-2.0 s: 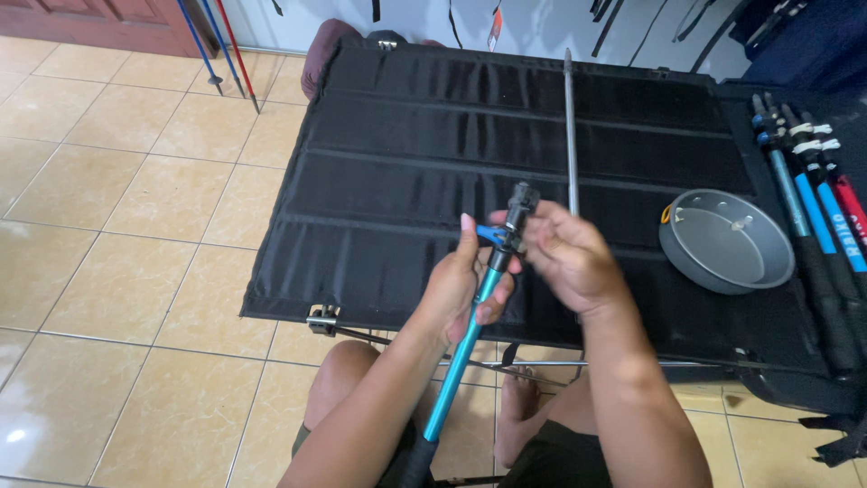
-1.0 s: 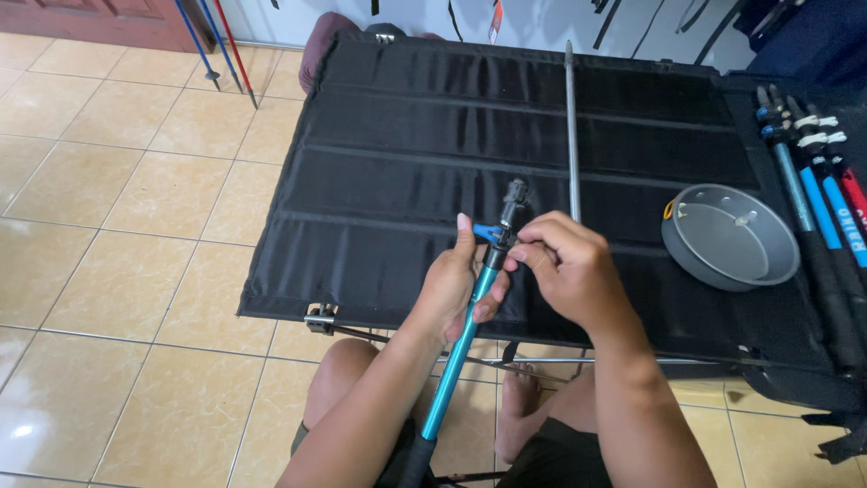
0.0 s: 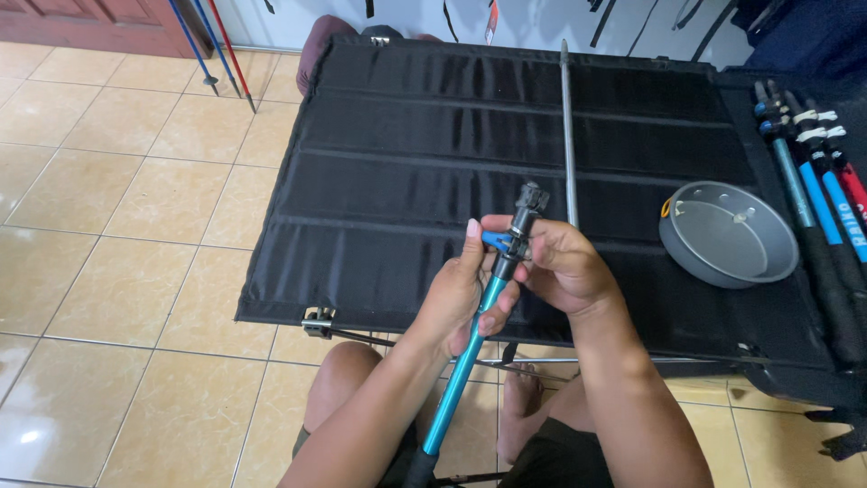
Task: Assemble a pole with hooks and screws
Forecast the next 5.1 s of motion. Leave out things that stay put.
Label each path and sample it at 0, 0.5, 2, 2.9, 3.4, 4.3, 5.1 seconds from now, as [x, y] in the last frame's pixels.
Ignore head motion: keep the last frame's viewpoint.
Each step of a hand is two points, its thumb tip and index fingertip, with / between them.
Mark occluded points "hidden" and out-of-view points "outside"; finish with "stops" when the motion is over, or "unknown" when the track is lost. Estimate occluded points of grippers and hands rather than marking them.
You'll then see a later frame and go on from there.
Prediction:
teal trekking pole with black grip: [463, 365] [454, 363] [394, 392] [412, 419] [408, 438] [251, 332] [291, 242]
silver pole section with gray tip: [570, 172] [570, 172] [658, 136] [644, 127] [627, 118] [692, 172] [746, 289]
left hand: [474, 221]/[530, 274] [472, 227]/[513, 268] [485, 296]/[510, 274] [498, 312]/[515, 277] [499, 308]/[509, 275] [451, 271]/[441, 255] [486, 271]/[482, 247]
right hand: [531, 243]/[489, 224] [513, 235]/[500, 220] [589, 186]/[586, 188] [564, 205]/[563, 204] [615, 123]/[580, 141] [553, 213]/[560, 173] [569, 252]/[582, 283]

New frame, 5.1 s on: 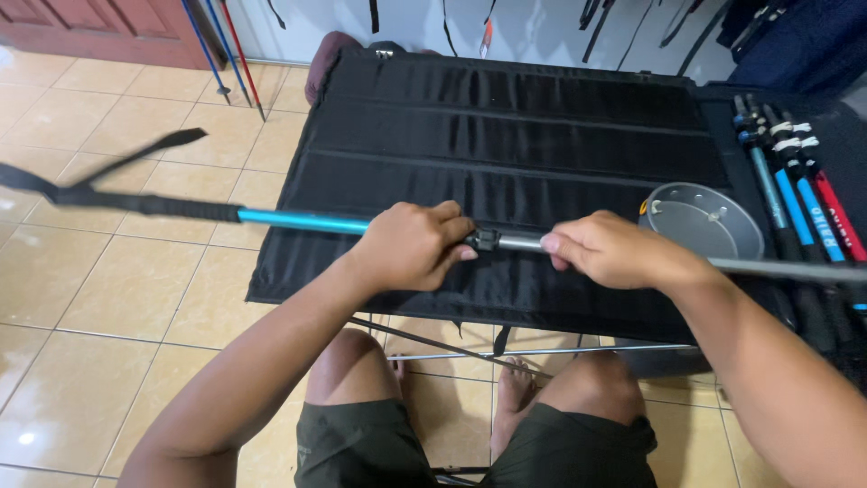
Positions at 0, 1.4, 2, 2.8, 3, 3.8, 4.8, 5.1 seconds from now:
teal trekking pole with black grip: [301, 221] [281, 235] [281, 240] [300, 241] [316, 237] [319, 236] [323, 272] [325, 273]
silver pole section with gray tip: [698, 263] [581, 259] [593, 259] [570, 265] [556, 277] [533, 262] [532, 277] [520, 277]
left hand: [473, 250]/[470, 230] [453, 262]/[449, 244] [441, 263]/[434, 249] [471, 271]/[463, 256] [485, 281]/[483, 258] [491, 270]/[469, 259] [490, 288]/[475, 278] [482, 292]/[473, 273]
right hand: [550, 238]/[562, 267] [562, 246]/[580, 271] [634, 262]/[637, 266] [585, 270]/[604, 272] [581, 271]/[590, 302] [542, 264]/[553, 262] [545, 286]/[563, 281] [530, 274]/[546, 291]

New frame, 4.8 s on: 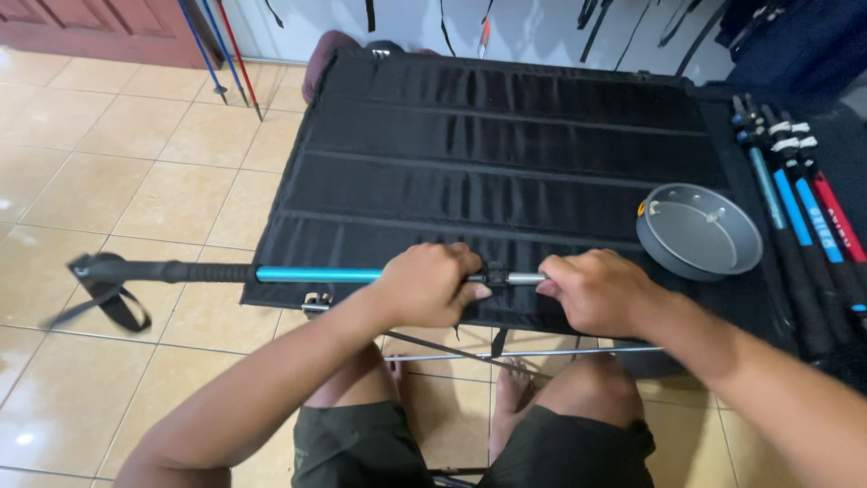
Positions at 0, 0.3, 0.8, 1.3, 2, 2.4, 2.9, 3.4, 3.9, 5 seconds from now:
teal trekking pole with black grip: [317, 275] [319, 275] [322, 283] [490, 249] [434, 351] [436, 348] [427, 360] stops
silver pole section with gray tip: [528, 279] [517, 279] [519, 284] [545, 212] [508, 173] [511, 166] [495, 176] [506, 176] stops
small white clamp lever with bolt: [654, 209] [654, 209] [654, 209] hidden hidden [669, 170] [513, 195] [501, 208] [497, 217] [494, 219]
left hand: [485, 291]/[470, 281] [478, 295]/[468, 276] [481, 298]/[474, 283] [506, 259]/[481, 267] [503, 228]/[488, 250] [490, 229]/[500, 233] [507, 257]/[468, 236] [509, 266]/[478, 240] [508, 259]/[477, 237] [490, 217]/[492, 228]
right hand: [541, 289]/[559, 284] [526, 276]/[542, 293] [533, 293]/[553, 294] [630, 208]/[621, 196] [646, 219]/[645, 217] [664, 188]/[663, 164] [514, 202]/[513, 197] [502, 215]/[501, 209] stops

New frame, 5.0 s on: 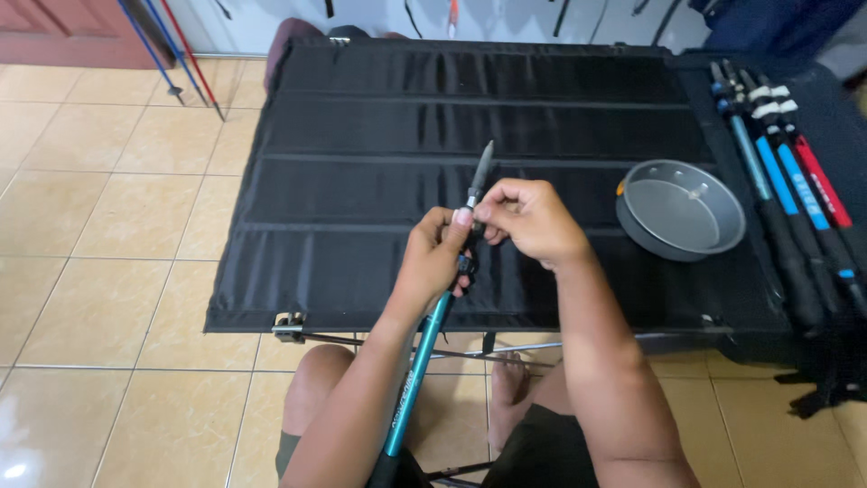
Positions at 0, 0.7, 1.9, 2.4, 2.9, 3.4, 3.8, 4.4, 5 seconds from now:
teal trekking pole with black grip: [416, 373] [410, 372] [390, 369] stops
silver pole section with gray tip: [481, 171] [481, 159] [440, 142] [444, 148] stops
small white clamp lever with bolt: [471, 217] [455, 212] [421, 198] [425, 202] [428, 203] stops
small thumb nut: [694, 192] hidden [448, 204] [445, 211] [447, 211] [445, 216] [443, 212] [444, 215] [449, 214]
left hand: [467, 214]/[471, 225] [445, 200]/[457, 231] [406, 190]/[421, 198] [412, 190]/[429, 203] [416, 193]/[431, 205] stops
right hand: [478, 211]/[481, 210] [693, 185]/[688, 191] [457, 210]/[459, 196] [451, 215]/[454, 206] [457, 207]/[457, 202] [457, 207]/[449, 225] [451, 213]/[452, 209] [448, 218]/[453, 212] [459, 210]/[460, 205]

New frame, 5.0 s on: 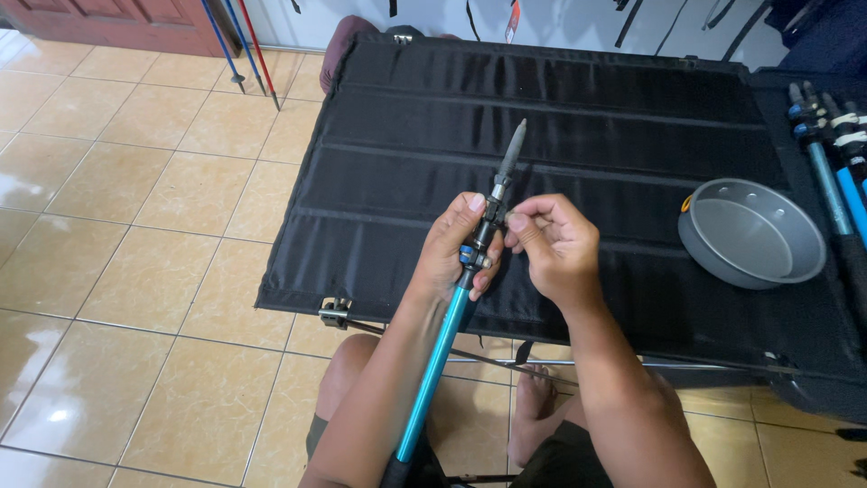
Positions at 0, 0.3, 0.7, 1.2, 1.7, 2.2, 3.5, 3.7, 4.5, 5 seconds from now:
left hand: [480, 196]/[490, 207] [478, 197]/[489, 208] [476, 196]/[490, 211] [472, 196]/[487, 207] [462, 195]/[487, 204] stops
right hand: [516, 215]/[516, 209] [512, 214]/[512, 213] [507, 224]/[513, 213] [512, 224]/[516, 217] [517, 218]/[515, 225] [518, 224]/[522, 216] [528, 210]/[514, 237] [513, 232]/[520, 217] [529, 212]/[515, 233] [528, 212]/[515, 238]

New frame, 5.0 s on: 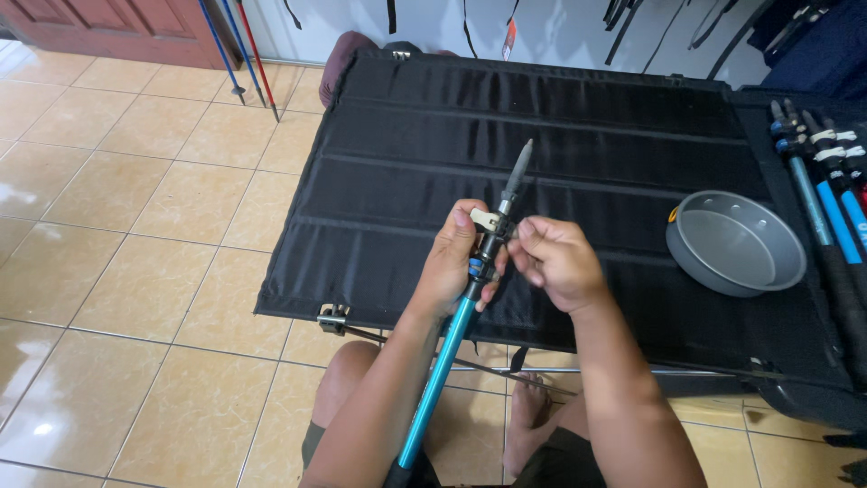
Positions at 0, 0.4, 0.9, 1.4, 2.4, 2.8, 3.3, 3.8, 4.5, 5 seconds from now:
teal trekking pole with black grip: [436, 380] [436, 381] [439, 384] [442, 383] [440, 390] [438, 386] [436, 386] [445, 384] [448, 406] [446, 403]
silver pole section with gray tip: [518, 171] [516, 171] [522, 176] [527, 174] [531, 176] [525, 174] [521, 170] [539, 170] [565, 177] [558, 174]
small white clamp lever with bolt: [484, 218] [482, 218] [488, 224] [493, 223] [495, 226] [487, 221] [484, 219] [495, 218] [518, 231] [516, 231]
small thumb nut: [513, 230] [510, 231] [514, 235] [519, 234] [525, 238] [518, 235] [516, 233] [528, 228] [543, 244] [538, 241]
left hand: [460, 208]/[489, 215] [459, 206]/[487, 213] [465, 209]/[491, 217] [472, 211]/[493, 227] [476, 218]/[494, 219] [469, 211]/[490, 218] [465, 210]/[487, 218] [488, 216]/[521, 266] [506, 225]/[538, 292] [496, 227]/[534, 287]
right hand: [522, 222]/[510, 247] [519, 227]/[512, 233] [515, 229]/[515, 251] [514, 239]/[520, 237] [525, 237]/[522, 255] [515, 233]/[514, 242] [516, 231]/[515, 234] [529, 228]/[529, 230] [554, 227]/[500, 218] [547, 229]/[514, 230]

